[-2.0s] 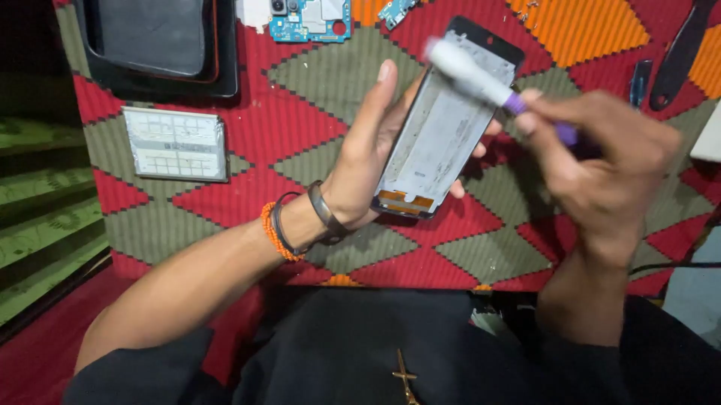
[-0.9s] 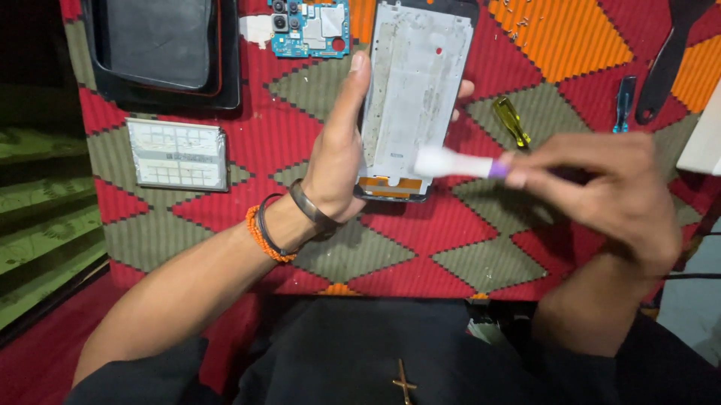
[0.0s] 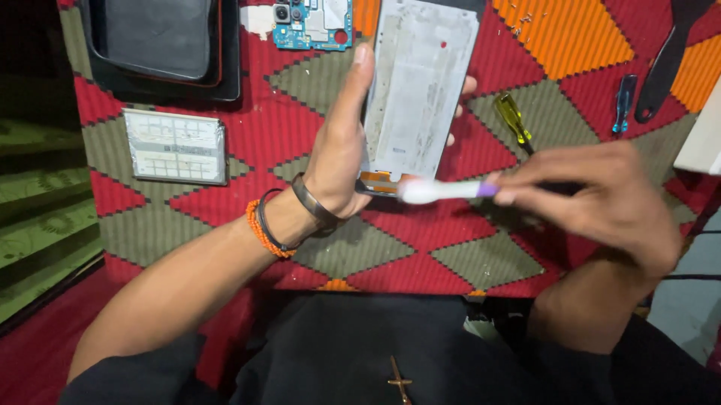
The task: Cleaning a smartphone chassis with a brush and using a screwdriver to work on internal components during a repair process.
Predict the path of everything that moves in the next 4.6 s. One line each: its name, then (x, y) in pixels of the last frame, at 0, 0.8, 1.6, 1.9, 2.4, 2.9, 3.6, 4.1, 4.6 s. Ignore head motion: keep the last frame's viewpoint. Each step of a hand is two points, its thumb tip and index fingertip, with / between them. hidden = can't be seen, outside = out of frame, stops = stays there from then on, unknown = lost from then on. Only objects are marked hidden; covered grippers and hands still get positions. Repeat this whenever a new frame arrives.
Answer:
smartphone chassis: (418, 90) (420, 93) (445, 108) (450, 114) (453, 123) (450, 119) (444, 117) stops
white and purple toothbrush: (488, 190) (496, 153) (497, 152) (506, 139) (615, 81) (562, 76) (530, 87) (567, 77) (533, 96)
left hand: (359, 50)/(453, 51) (365, 49)/(453, 47) (405, 76)/(470, 77) (416, 88)/(449, 60) (416, 90)/(459, 64) (416, 79)/(477, 91) (412, 78)/(474, 95) (412, 80)/(470, 91) (414, 81)/(463, 80)
right hand: (501, 200)/(498, 178) (513, 170)/(507, 159) (513, 164)/(508, 155) (519, 151)/(521, 140) (622, 87)/(627, 107) (574, 76)/(584, 71) (532, 95)/(548, 82) (571, 81)/(587, 70) (539, 105)/(551, 92)

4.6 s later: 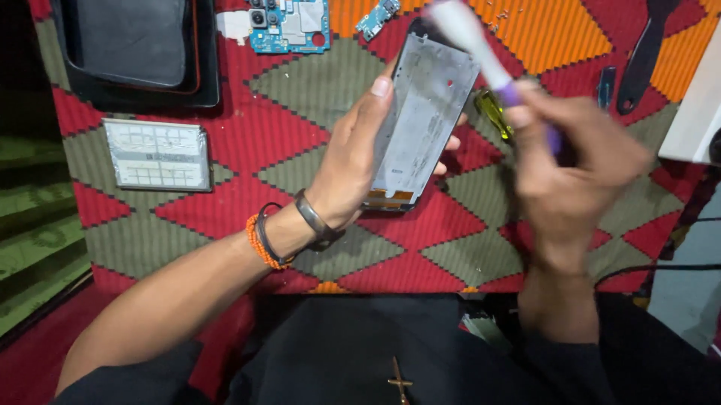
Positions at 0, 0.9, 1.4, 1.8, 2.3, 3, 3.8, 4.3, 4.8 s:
smartphone chassis: (420, 115) (419, 111) (416, 111) (417, 114) (421, 114) (431, 127) (433, 131) (436, 129) (431, 127)
white and purple toothbrush: (508, 94) (498, 92) (522, 96) (532, 98) (536, 99) (487, 95) (490, 100) (524, 105) (517, 108)
left hand: (386, 85)/(438, 81) (380, 82)/(442, 86) (379, 86)/(417, 60) (382, 87)/(415, 57) (388, 91)/(424, 65) (399, 100)/(424, 64) (401, 103)/(429, 67) (402, 106)/(426, 65) (402, 105)/(431, 68)
right hand: (513, 103)/(524, 90) (505, 102)/(515, 85) (528, 99)/(533, 85) (536, 99)/(544, 84) (543, 102)/(549, 87) (497, 107)/(503, 89) (498, 108)/(504, 93) (526, 109)/(533, 94) (521, 113)/(528, 99)

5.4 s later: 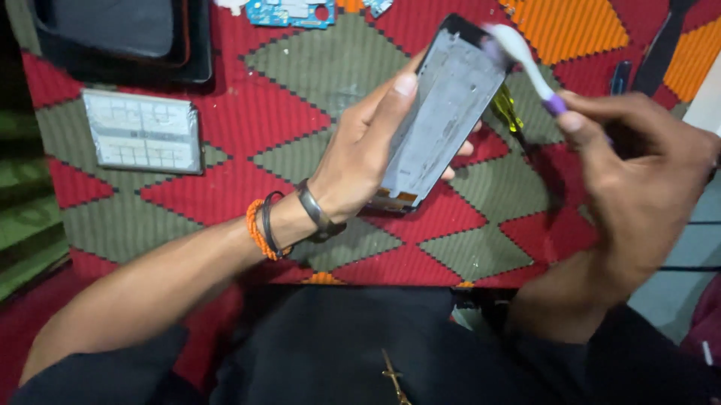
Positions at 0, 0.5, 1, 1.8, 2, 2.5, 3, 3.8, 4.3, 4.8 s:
smartphone chassis: (442, 116) (446, 118) (444, 121) (442, 109) (450, 133) (445, 120) (448, 113) (428, 146) (420, 131) (419, 130)
white and purple toothbrush: (554, 105) (532, 102) (545, 107) (563, 107) (535, 107) (567, 116) (593, 100) (547, 123) (492, 179) (517, 143)
left hand: (408, 87)/(433, 45) (416, 95)/(451, 59) (410, 94)/(443, 53) (408, 88)/(439, 43) (428, 105)/(459, 63) (412, 99)/(443, 52) (419, 93)/(442, 11) (435, 113)/(460, 23) (428, 94)/(432, 9) (425, 99)/(423, 11)
right hand: (562, 109)/(567, 95) (538, 107)/(544, 93) (551, 110)/(556, 95) (570, 109)/(575, 99) (536, 114)/(545, 97) (577, 119)/(583, 109) (599, 103)/(609, 94) (551, 128)/(560, 115) (505, 187)/(501, 188) (515, 150)/(527, 134)

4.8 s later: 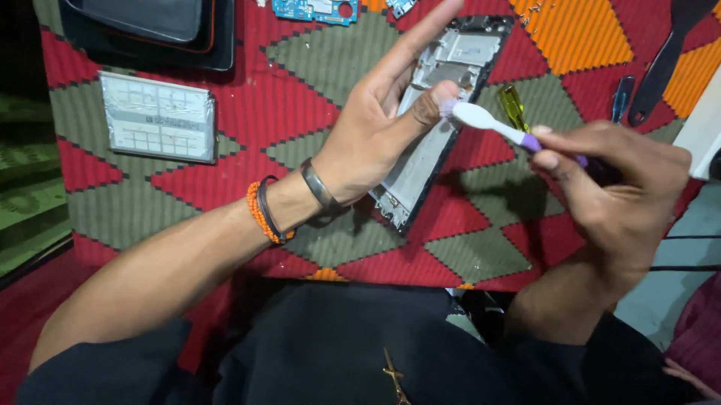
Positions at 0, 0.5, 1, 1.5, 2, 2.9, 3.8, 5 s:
smartphone chassis: (439, 124) (434, 115) (432, 97) (425, 94) (437, 111) (441, 117) stops
white and purple toothbrush: (531, 143) (472, 209) (531, 146) (521, 118) (498, 115) (532, 94) (545, 102) (579, 113)
left hand: (450, 92)/(450, 8) (439, 88)/(439, 1) (440, 84)/outside (390, 25)/(484, 63) (415, 60)/(480, 50) (414, 54)/(491, 100) (417, 56)/(485, 117) (429, 58)/(472, 22)
right hand: (528, 150)/(541, 135) (482, 216)/(476, 205) (531, 150)/(544, 135) (521, 126)/(535, 110) (504, 127)/(512, 110) (537, 106)/(548, 92) (548, 106)/(557, 92) (580, 115)/(588, 103)

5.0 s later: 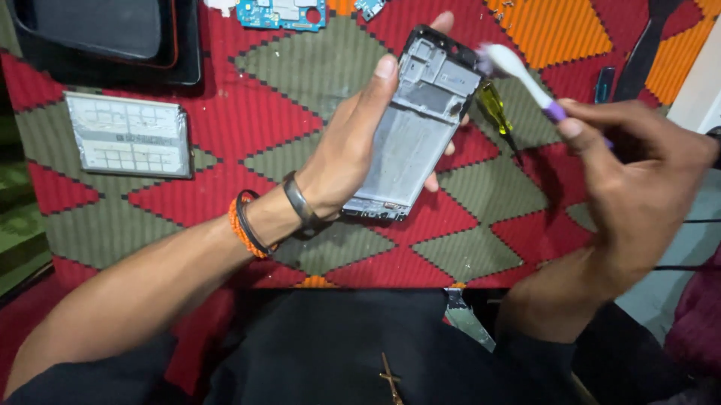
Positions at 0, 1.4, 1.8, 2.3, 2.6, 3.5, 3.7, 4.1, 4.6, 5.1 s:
smartphone chassis: (413, 126) (418, 130) (405, 122) (399, 151) (398, 160) (403, 165) (404, 163) (400, 163) (400, 168) (391, 166)
white and purple toothbrush: (554, 111) (572, 72) (657, 63) (572, 80) stops
yellow-handled screwdriver: (504, 127) (504, 127) (504, 127) (504, 127) (552, 92) (540, 131) (531, 143) (519, 108) (541, 128) (517, 140)
left hand: (391, 66)/(440, 23) (391, 65)/(445, 22) (394, 66)/(437, 14) (399, 79)/(426, 61) (426, 98)/(424, 77) (432, 99)/(462, 88) (433, 99)/(459, 86) (427, 93)/(456, 83) (438, 129)/(452, 78) (461, 147)/(459, 122)
right hand: (559, 111)/(565, 99) (581, 84)/(572, 69) (656, 82)/(664, 67) (579, 82)/(612, 75) (535, 113)/(547, 102) (540, 130)/(567, 122) (513, 139)/(556, 139) (527, 104)/(541, 96) (545, 124)/(566, 117) (509, 129)/(539, 124)

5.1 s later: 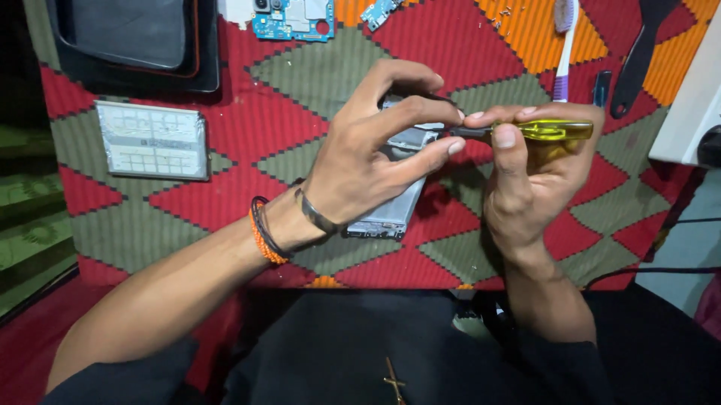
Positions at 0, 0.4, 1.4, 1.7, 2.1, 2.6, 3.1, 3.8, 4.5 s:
yellow-handled screwdriver: (511, 132) (508, 129) (546, 109) (546, 112) (539, 116) (496, 120) (485, 125) (548, 105) (488, 117)
left hand: (460, 142)/(457, 118) (458, 143)/(450, 125) outside/(320, 14) unknown
right hand: (505, 124)/(533, 118) (499, 120)/(528, 116) (520, 108)/(575, 95) (519, 110)/(570, 98) (510, 115)/(563, 98) (479, 128)/(517, 103) (493, 125)/(506, 112) (561, 99)/(566, 88) (482, 104)/(502, 101)

